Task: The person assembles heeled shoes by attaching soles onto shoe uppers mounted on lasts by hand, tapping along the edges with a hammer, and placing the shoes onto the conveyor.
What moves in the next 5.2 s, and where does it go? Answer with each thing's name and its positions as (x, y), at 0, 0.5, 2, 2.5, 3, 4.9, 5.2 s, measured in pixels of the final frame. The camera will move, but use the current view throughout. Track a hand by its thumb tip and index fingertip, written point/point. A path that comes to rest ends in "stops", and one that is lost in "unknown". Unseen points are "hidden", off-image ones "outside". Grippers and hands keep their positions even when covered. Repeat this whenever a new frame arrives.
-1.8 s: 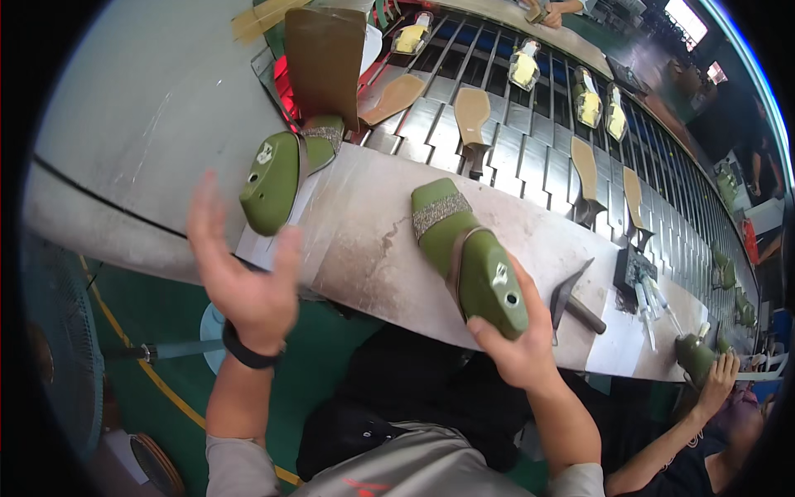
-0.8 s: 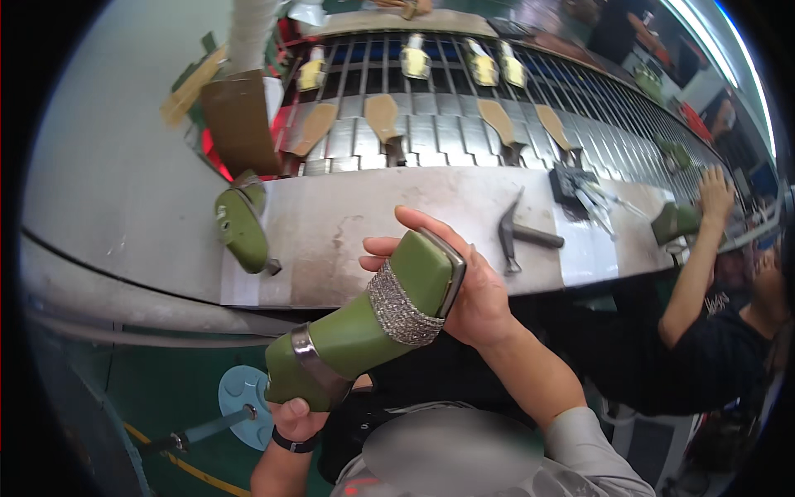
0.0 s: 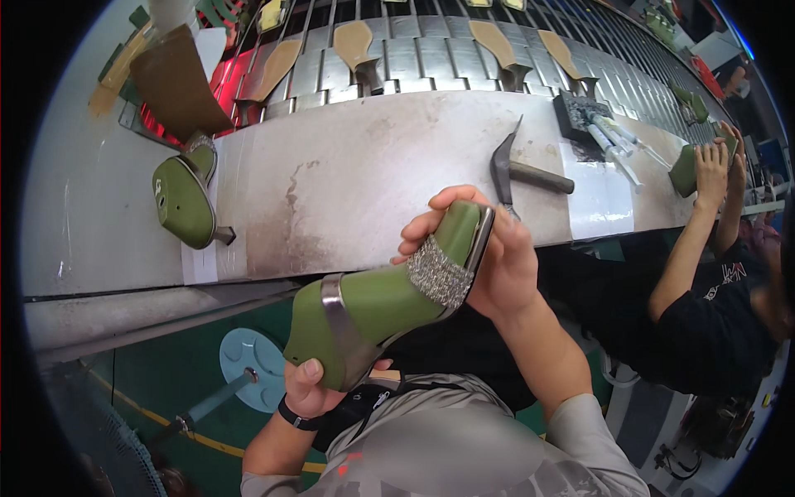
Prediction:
green heeled sandal on last: (383, 302) (385, 290) (411, 314) (405, 325) (410, 331) (329, 45) (329, 45)
tan sole with metallic heel: (563, 60) (563, 60) (563, 60) (563, 60) (563, 60) (569, 58) outside
left hand: (316, 361)/(345, 299) (318, 345)/(351, 295) (348, 359)/(365, 363) (349, 352)/(379, 366) (359, 354)/(384, 362) (335, 239)/(323, 191) (345, 234)/(326, 192)
right hand: (500, 203)/(435, 196) (486, 168)/(435, 180) (484, 307)/(462, 241) (496, 306)/(488, 255) (505, 313)/(509, 264) (587, 85)/(589, 82) (569, 10)/(580, 18)

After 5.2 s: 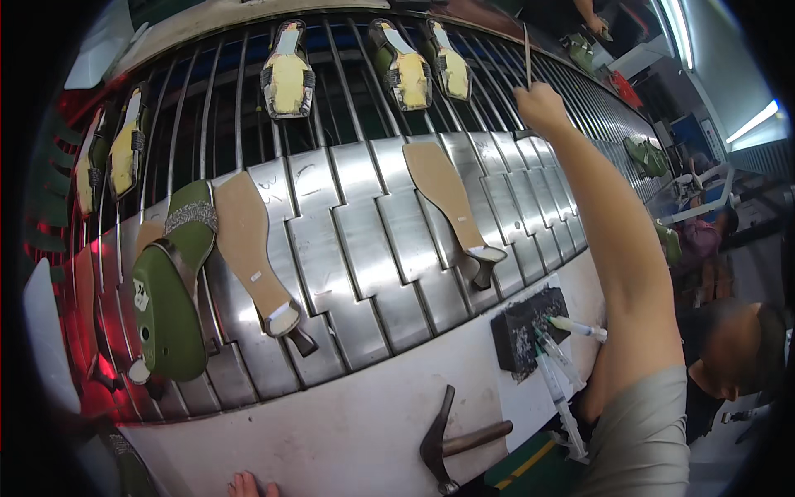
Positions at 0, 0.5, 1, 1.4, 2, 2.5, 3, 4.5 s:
green last with sandal upper: (451, 65) (453, 76) (299, 365) (223, 440) (226, 435) (216, 454) (166, 491) outside
tan sole with metallic heel: (528, 68) (468, 58) (408, 373) outside (298, 440) (327, 496) (307, 467) hidden
right hand: (517, 86)/(527, 93) (464, 81)/(489, 65) (389, 462)/(414, 344) (261, 496)/(280, 459) (296, 428)/(289, 422) (336, 485)/(366, 460) outside/(340, 486) outside

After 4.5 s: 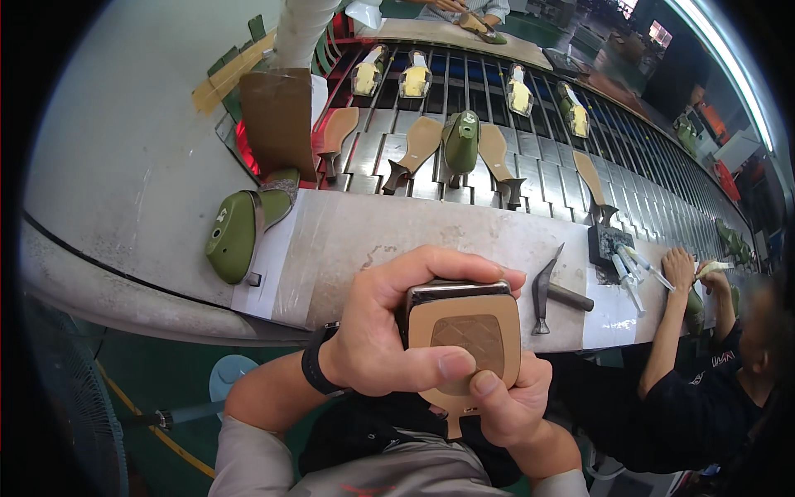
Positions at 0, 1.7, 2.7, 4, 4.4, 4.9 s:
green last with sandal upper: (441, 298) (461, 286) (400, 318) (344, 293) (343, 291) (356, 286)
tan sole with metallic heel: (465, 354) (512, 275) (384, 367) (322, 322) (318, 314) (325, 312)
left hand: (464, 367)/(487, 267) (468, 187)/(506, 171) (347, 317)/(365, 299) (295, 239)/(287, 240) (276, 240)/(270, 231) (332, 272)/(302, 232)
right hand: (473, 369)/(444, 373) (528, 264)/(492, 263) (382, 390)/(403, 392) (358, 348)/(372, 340) (351, 327)/(373, 331) (368, 322)/(403, 295)

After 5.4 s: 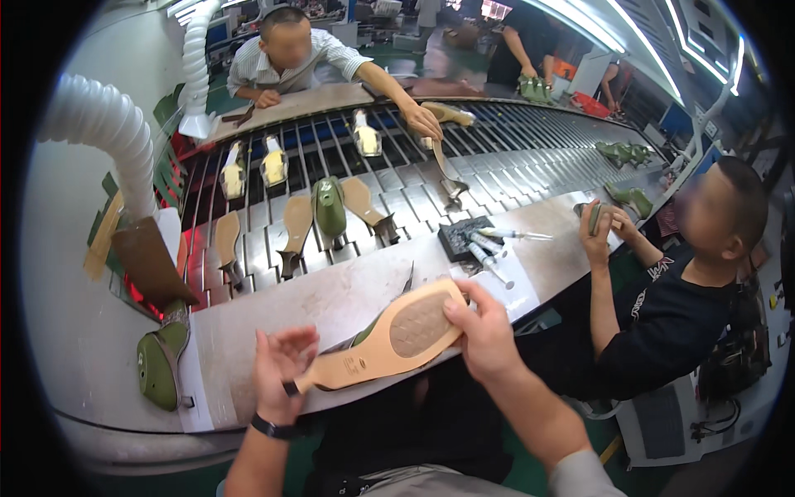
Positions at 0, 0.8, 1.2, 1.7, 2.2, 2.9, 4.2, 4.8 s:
green last with sandal upper: (370, 333) (282, 356) (278, 356) (288, 356) (299, 358) (303, 364) (285, 345) (303, 358)
tan sole with metallic heel: (388, 342) (306, 378) (293, 373) (307, 356) (318, 355) (320, 356) (299, 363) (316, 378)
left hand: (259, 328)/(297, 327) (239, 331)/(305, 325) (232, 336)/(304, 328) (285, 283)/(300, 290) (295, 280)/(304, 287) (296, 278)/(303, 288) (258, 363)/(247, 341) (304, 398)/(277, 377)
right hand: (440, 308)/(432, 289) (318, 378)/(303, 356) (303, 367)/(295, 349) (298, 318)/(289, 300) (285, 329)/(304, 313) (300, 340)/(331, 342) (325, 365)/(319, 314) (336, 359)/(312, 318)

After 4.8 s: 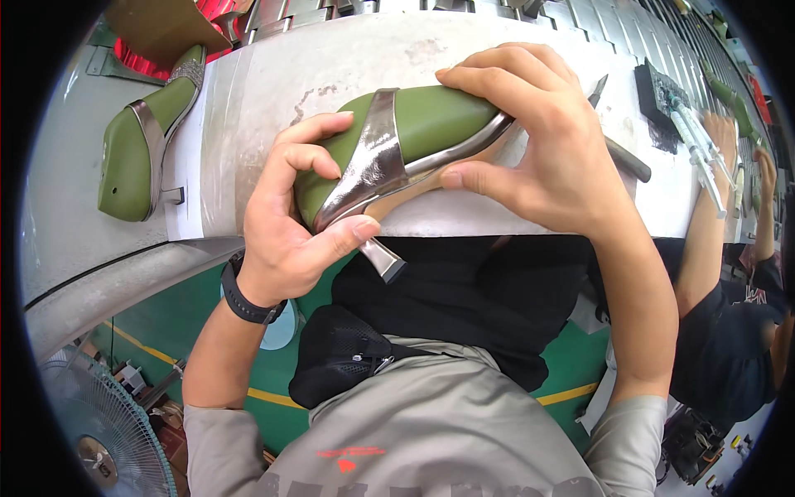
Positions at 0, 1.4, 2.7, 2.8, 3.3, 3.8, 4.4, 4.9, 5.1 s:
green last with sandal upper: (404, 143) (412, 130) (464, 125) (469, 124) (468, 123) (453, 123) (436, 135) (432, 134) (456, 147)
tan sole with metallic heel: (416, 189) (434, 177) (494, 148) (499, 145) (499, 142) (485, 165) (436, 186) (443, 173) (475, 172)
cobbler's hammer: (615, 149) (615, 149) (666, 197) (616, 186) (625, 102) (581, 208) (487, 256) (473, 257) (611, 176)
left hand: (375, 219)/(336, 168) (399, 182)/(358, 101) (474, 178)/(507, 45) (470, 179)/(509, 47) (466, 190)/(510, 54) (464, 187)/(503, 56) (436, 150)/(443, 90) (443, 139)/(441, 79) (483, 183)/(464, 94)
right hand: (464, 165)/(456, 72) (457, 158)/(450, 70) (614, 192)/(642, 128) (576, 186)/(584, 125) (569, 83)/(560, 59) (518, 205)/(523, 133) (460, 232)/(466, 171) (425, 252)/(425, 186) (550, 178)/(559, 114)

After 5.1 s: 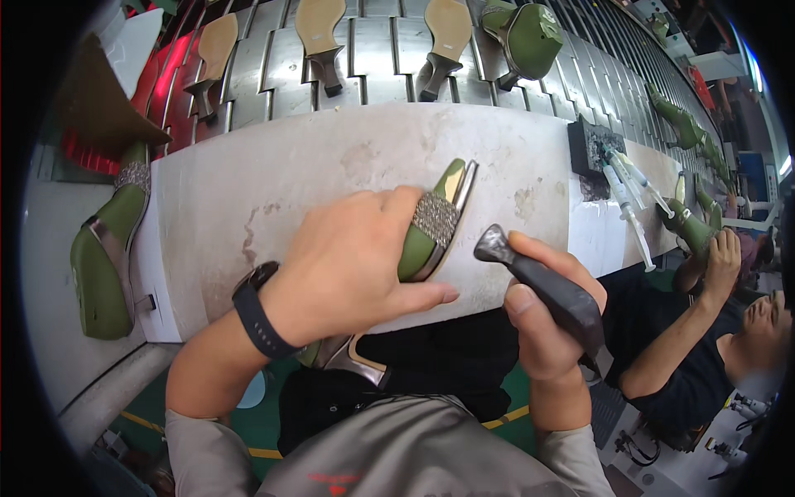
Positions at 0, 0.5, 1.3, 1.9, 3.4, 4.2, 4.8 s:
green last with sandal upper: (410, 255) (420, 252) (406, 252) (430, 282) (357, 409) (323, 294) (323, 290)
tan sole with metallic heel: (429, 276) (436, 279) (429, 267) (477, 285) (451, 478) (370, 299) (370, 286)
cobbler's hammer: (547, 288) (539, 259) (551, 228) (547, 188) (608, 488) (444, 447) (457, 376)
left hand: (436, 286)/(413, 198) (429, 288)/(417, 212) (426, 281)/(401, 212) (423, 324)/(434, 252) (457, 433)/(500, 427) (394, 348)/(355, 346) (370, 357)/(360, 363)
right hand: (495, 288)/(502, 233) (488, 264)/(480, 215) (489, 218)/(481, 178) (523, 172)/(498, 164) (523, 496)/(541, 467) (404, 440)/(407, 408) (438, 391)/(421, 356)

